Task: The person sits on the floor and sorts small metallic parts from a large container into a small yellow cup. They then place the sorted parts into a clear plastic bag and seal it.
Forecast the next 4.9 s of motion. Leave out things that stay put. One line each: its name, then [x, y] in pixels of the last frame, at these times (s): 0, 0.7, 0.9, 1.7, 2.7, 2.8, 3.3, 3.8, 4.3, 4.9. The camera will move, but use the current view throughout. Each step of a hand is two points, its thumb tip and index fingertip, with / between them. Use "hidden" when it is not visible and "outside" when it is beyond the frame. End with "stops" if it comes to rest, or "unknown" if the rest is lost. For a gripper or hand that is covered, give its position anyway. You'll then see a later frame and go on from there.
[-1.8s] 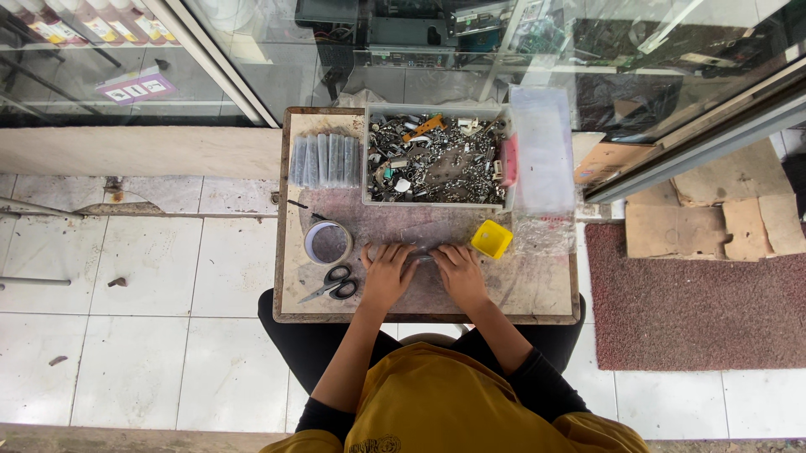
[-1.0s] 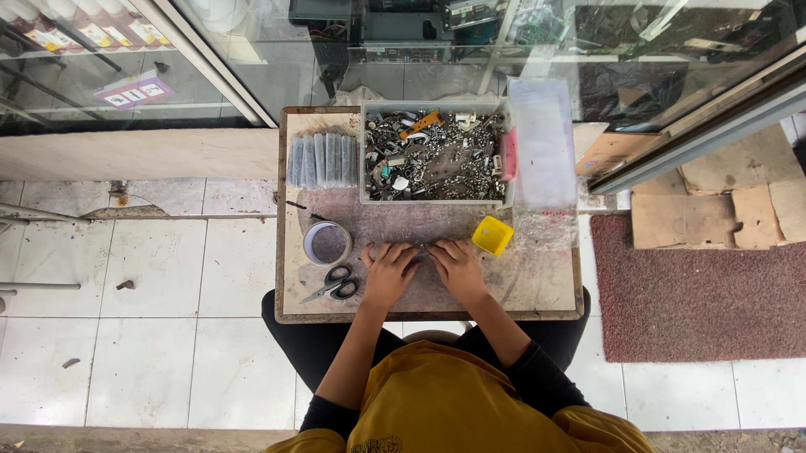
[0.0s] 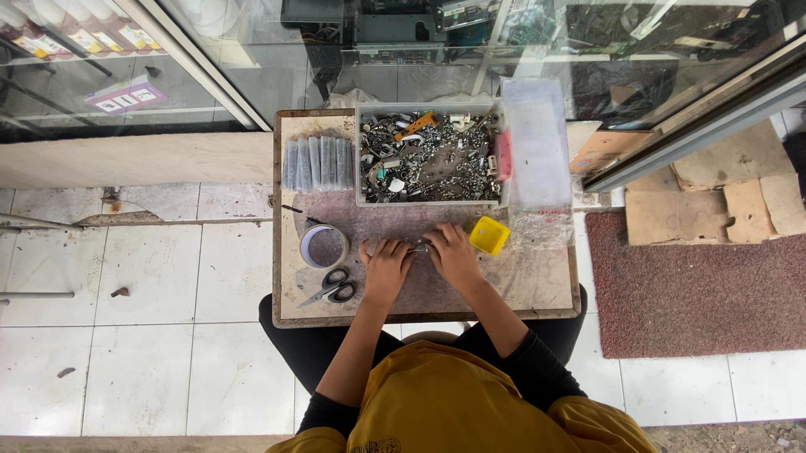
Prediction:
right hand: [428, 243]/[424, 234] [429, 248]/[425, 242] [429, 255]/[430, 254] [430, 248]/[426, 247] [425, 208]/[426, 201] [423, 206]/[425, 204] [455, 175]/[456, 172] [424, 234]/[423, 231] [423, 256]/[426, 251] [422, 255]/[420, 253]

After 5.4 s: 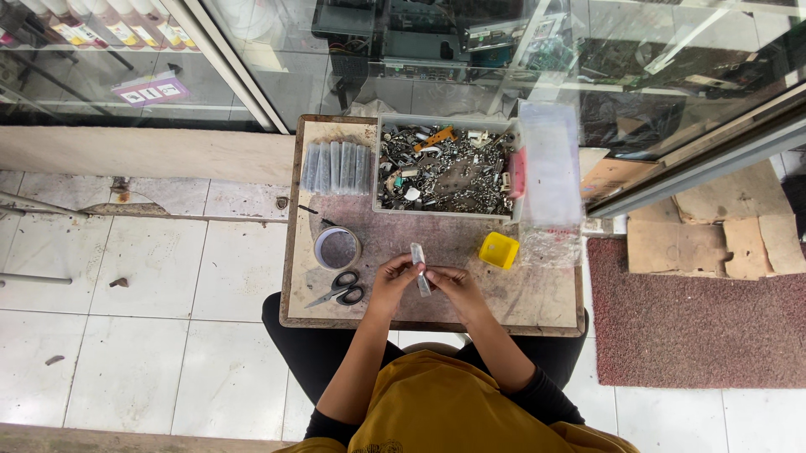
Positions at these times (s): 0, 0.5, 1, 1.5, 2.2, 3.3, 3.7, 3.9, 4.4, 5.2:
rolled clear plastic bag of metal parts: [419, 269] [420, 265] [316, 165] hidden hidden hidden [310, 168] stops
small yellow cup: [499, 249] [499, 249] [499, 249] [499, 249] [499, 249] [499, 249] [490, 253] [443, 262] stops
left hand: [425, 265]/[423, 257] [434, 266]/[426, 255] [355, 166]/[347, 162] [367, 159]/[360, 137] [336, 140]/[332, 126] [337, 154]/[326, 140] [424, 257]/[425, 238] [437, 285]/[428, 255] [426, 291]/[417, 264] [419, 293]/[416, 277]
right hand: [427, 274]/[423, 267] [428, 277]/[429, 267] [449, 296]/[434, 310] [447, 296]/[431, 310] [445, 299]/[430, 314] [448, 296]/[434, 303] [480, 266]/[502, 236] [438, 278]/[446, 241] [493, 195]/[489, 192] [466, 195]/[465, 192]

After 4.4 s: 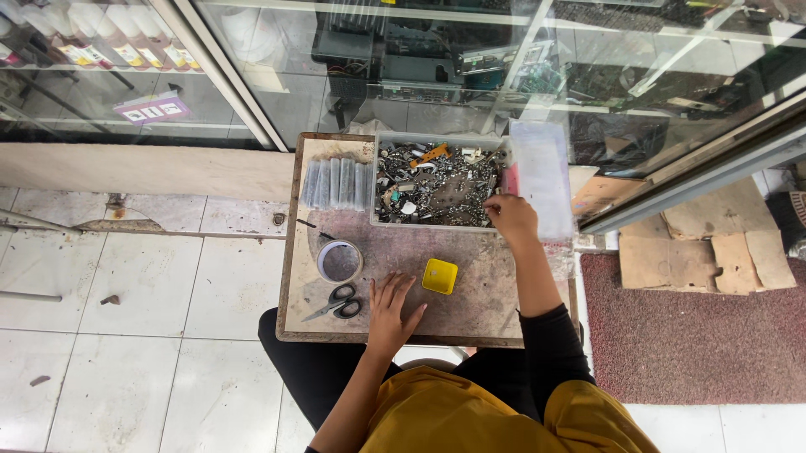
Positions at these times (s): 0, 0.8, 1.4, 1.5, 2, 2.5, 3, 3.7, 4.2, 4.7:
small metal screws: hidden hidden hidden hidden [453, 202] [455, 204] [450, 202] [437, 274] [431, 278] [431, 278]
left hand: [424, 304]/[416, 277] [417, 306]/[415, 290] [416, 307]/[417, 294] [415, 307]/[417, 294] [414, 306]/[417, 294] [413, 307]/[415, 295] [414, 308]/[417, 297] [436, 292]/[423, 258] [438, 296]/[425, 261] [424, 295]/[416, 268]
right hand: [489, 209]/[484, 207] [462, 210]/[461, 207] [461, 211]/[464, 208] [462, 208]/[463, 206] [459, 209]/[453, 203] [456, 212]/[458, 208] [452, 211]/[453, 208] [442, 282]/[439, 276] [453, 208]/[449, 204] [449, 211]/[448, 207]

